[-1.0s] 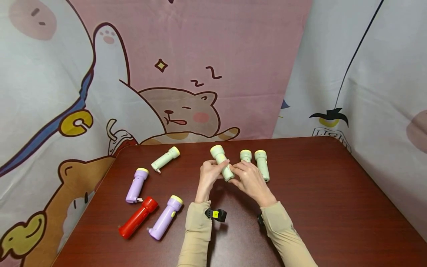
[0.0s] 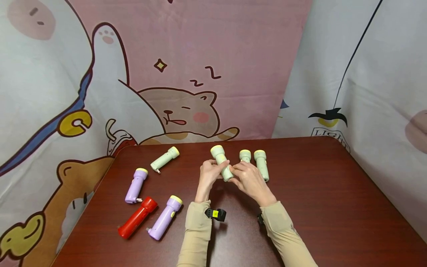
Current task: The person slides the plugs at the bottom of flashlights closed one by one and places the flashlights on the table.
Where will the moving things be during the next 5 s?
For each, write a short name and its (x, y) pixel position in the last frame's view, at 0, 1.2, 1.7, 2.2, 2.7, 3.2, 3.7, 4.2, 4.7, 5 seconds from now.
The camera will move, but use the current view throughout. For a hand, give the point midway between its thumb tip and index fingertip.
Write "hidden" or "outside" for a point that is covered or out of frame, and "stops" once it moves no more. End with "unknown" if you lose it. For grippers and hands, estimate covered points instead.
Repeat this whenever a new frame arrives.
right hand: (231, 176) (232, 172) (233, 171) (233, 169) (235, 171) (248, 165) (261, 166) (264, 169) stops

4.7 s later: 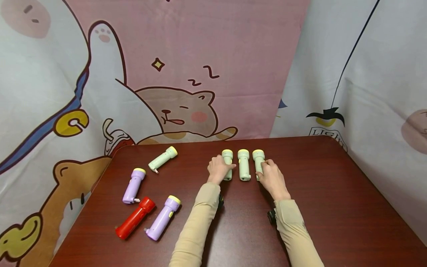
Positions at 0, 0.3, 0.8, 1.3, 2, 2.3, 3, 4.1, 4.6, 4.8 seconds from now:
purple flashlight: (163, 218) (163, 218) (163, 218) (163, 218) (163, 218) (163, 218) (165, 216) (178, 196) (184, 182) (188, 176)
left hand: (232, 165) (233, 166) (228, 166) (217, 172) (180, 196) (174, 209) (169, 215) (179, 192) (187, 180) (190, 174)

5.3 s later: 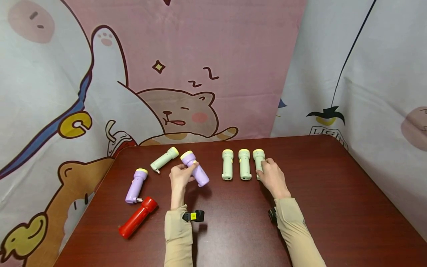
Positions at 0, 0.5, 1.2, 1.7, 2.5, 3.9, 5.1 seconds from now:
purple flashlight: (195, 168) (201, 165) (206, 164) stops
left hand: (195, 165) (202, 162) (207, 161) stops
right hand: (261, 168) (247, 163) (221, 172) (219, 174) (219, 172) (223, 168) (220, 170)

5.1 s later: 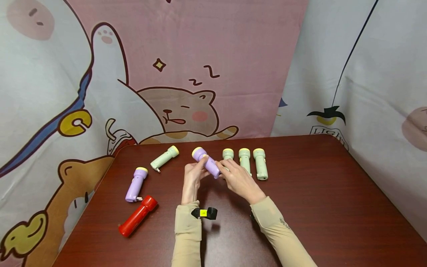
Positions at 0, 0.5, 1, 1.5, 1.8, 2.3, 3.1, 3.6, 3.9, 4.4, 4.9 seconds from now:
left hand: (210, 160) (210, 160) (211, 160) (211, 161) (212, 161) (213, 161) (213, 162) (202, 156) (183, 150) (166, 157) (165, 159)
right hand: (220, 169) (224, 168) (227, 167) (242, 168) (244, 171) stops

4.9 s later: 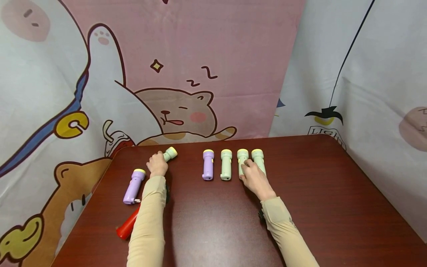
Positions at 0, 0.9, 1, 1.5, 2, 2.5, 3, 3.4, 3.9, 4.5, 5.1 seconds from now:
pale green flashlight: (163, 159) (167, 153) (169, 152) (176, 149) (184, 150) (191, 150) (199, 151) (205, 151) (208, 152) stops
left hand: (163, 160) (167, 154) (169, 153) (177, 148) (185, 150) (192, 150) (201, 152) (207, 152) (210, 152) stops
right hand: (244, 174) (244, 173) (244, 173) (243, 172) (242, 171) (237, 166) (228, 164) (221, 165) stops

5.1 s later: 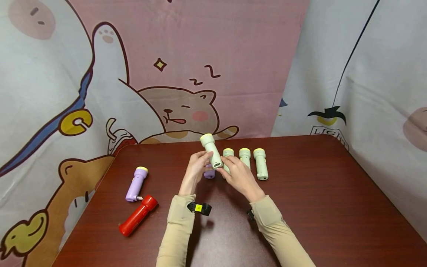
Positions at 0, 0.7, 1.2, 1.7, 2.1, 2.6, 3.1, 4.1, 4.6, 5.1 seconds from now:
pale green flashlight: (211, 151) (213, 152) (214, 152) (215, 152) (214, 152) (214, 152) (214, 153) (203, 154) (193, 158) (192, 163)
left hand: (214, 152) (216, 154) (217, 153) (218, 153) (218, 154) (218, 154) (218, 155) (206, 155) (195, 159) (194, 164)
right hand: (221, 164) (223, 166) (224, 166) (225, 165) (225, 165) (225, 166) (225, 166) (231, 166) (227, 167) (226, 169)

